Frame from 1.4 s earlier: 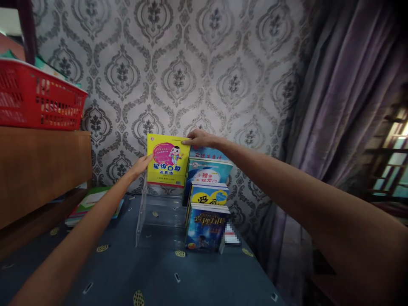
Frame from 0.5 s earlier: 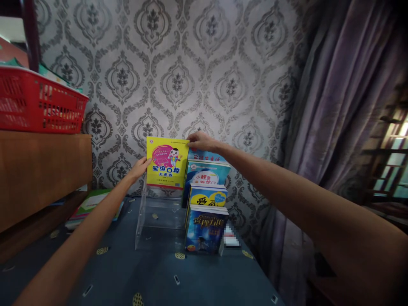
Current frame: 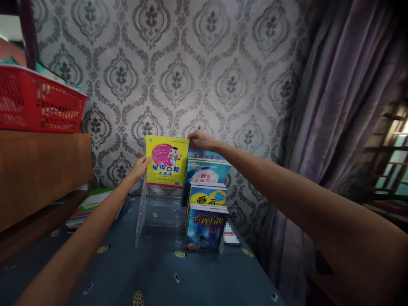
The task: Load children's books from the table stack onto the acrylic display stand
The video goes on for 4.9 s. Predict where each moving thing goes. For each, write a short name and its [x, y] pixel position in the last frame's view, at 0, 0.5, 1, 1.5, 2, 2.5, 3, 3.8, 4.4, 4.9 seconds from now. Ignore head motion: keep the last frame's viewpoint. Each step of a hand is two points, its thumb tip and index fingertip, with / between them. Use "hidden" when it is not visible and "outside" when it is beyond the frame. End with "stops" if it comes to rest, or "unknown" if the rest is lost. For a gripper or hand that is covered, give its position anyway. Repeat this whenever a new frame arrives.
left hand: [153, 157]/[153, 160] [153, 157]/[152, 161] [153, 157]/[154, 160] [152, 156]/[155, 159] [153, 154]/[153, 160] [152, 154]/[153, 159] [153, 156]/[155, 159] [156, 155]/[155, 155] [137, 177]/[139, 179] [107, 219]/[106, 211]
right hand: [194, 142]/[186, 145] [189, 142]/[186, 141] [189, 140]/[187, 141] [193, 144]/[190, 143] [195, 145]/[193, 143] [195, 146]/[192, 144] [195, 146]/[193, 146] [194, 146]/[190, 140] [185, 223]/[173, 223] [139, 299]/[134, 305]

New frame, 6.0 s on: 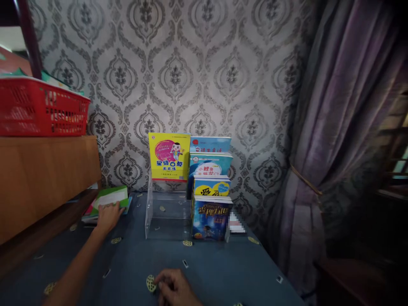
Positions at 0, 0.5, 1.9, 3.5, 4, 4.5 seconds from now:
left hand: [123, 208]/[118, 205] [132, 187]/[130, 182] [181, 135]/[176, 138] [150, 147]/[150, 146] [152, 154]/[153, 158] [154, 155]/[154, 159]
right hand: [153, 282]/[151, 283] [153, 284]/[150, 282] [211, 142]/[202, 139] [190, 136]/[188, 137] stops

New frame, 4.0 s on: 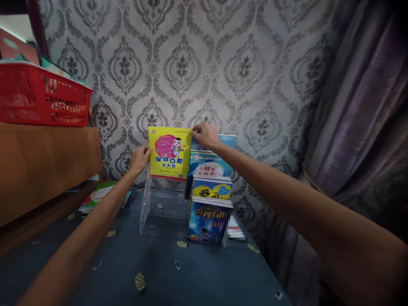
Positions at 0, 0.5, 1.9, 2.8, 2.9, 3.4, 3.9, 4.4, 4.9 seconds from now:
left hand: [151, 149]/[152, 153] [152, 150]/[153, 154] [153, 159]/[154, 156] [151, 160]/[151, 158] [151, 160]/[151, 158] [147, 161]/[145, 160] [118, 197]/[119, 197] [110, 217]/[111, 208] [111, 209]/[107, 197]
right hand: [192, 132]/[190, 132] [192, 133]/[191, 135] [197, 132]/[190, 132] [199, 133]/[190, 129] [199, 133]/[191, 129] [205, 132]/[196, 129] [182, 259]/[169, 264] [159, 291]/[151, 292] [159, 290]/[149, 296]

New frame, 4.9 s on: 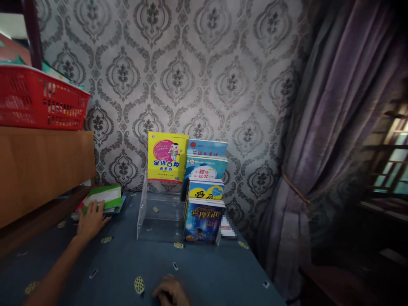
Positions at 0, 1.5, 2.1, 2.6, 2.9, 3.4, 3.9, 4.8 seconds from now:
green book with white label: [103, 198] [98, 220] [94, 269] [116, 300] outside outside outside outside
left hand: [106, 214]/[103, 201] [92, 242]/[99, 232] [89, 298]/[98, 284] outside [115, 277]/[124, 261] [117, 279]/[112, 265] [134, 295]/[131, 287] [170, 300]/[169, 297]
right hand: [158, 293]/[149, 299] [158, 293]/[149, 301] [157, 290]/[150, 300] [157, 294]/[151, 294] [158, 299]/[149, 297] [157, 296]/[148, 290] [167, 287]/[165, 273] outside/[190, 293]

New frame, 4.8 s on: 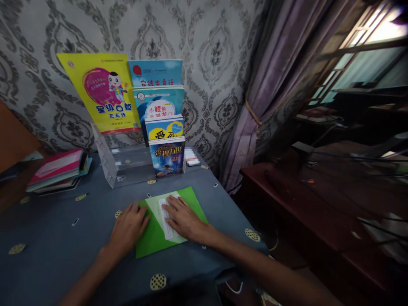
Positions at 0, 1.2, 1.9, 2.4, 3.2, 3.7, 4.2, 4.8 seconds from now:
left hand: [146, 215]/[147, 214] [152, 210]/[163, 201] [145, 214]/[147, 203] [156, 240]/[153, 212] [139, 208]/[146, 203] [144, 210]/[146, 205] [144, 210]/[146, 204] [163, 204]/[164, 192]
right hand: [167, 219]/[161, 207] [176, 208]/[177, 192] [176, 208]/[177, 192] [175, 208]/[176, 192] [181, 231]/[184, 228] [136, 208]/[136, 200] [156, 199]/[155, 191] [165, 190]/[161, 187]

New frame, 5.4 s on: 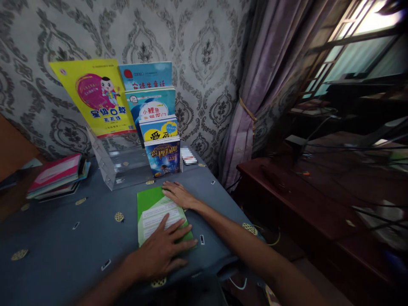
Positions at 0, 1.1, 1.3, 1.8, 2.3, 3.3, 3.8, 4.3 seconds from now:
green book with white label: [162, 224] [163, 218] [159, 220] [160, 219] [161, 219] [176, 232] [171, 239] [148, 248]
left hand: [184, 262]/[198, 241] [138, 246]/[152, 233] [141, 234]/[148, 221] [149, 228]/[151, 215] [149, 229]/[151, 216] [157, 224]/[165, 212] [160, 213]/[165, 211] unknown
right hand: [162, 192]/[159, 189] [187, 211]/[189, 205] [188, 229]/[190, 226] [146, 225]/[144, 206] [174, 203]/[174, 192] [183, 209]/[184, 211] [183, 232]/[162, 211] [147, 252]/[143, 215]

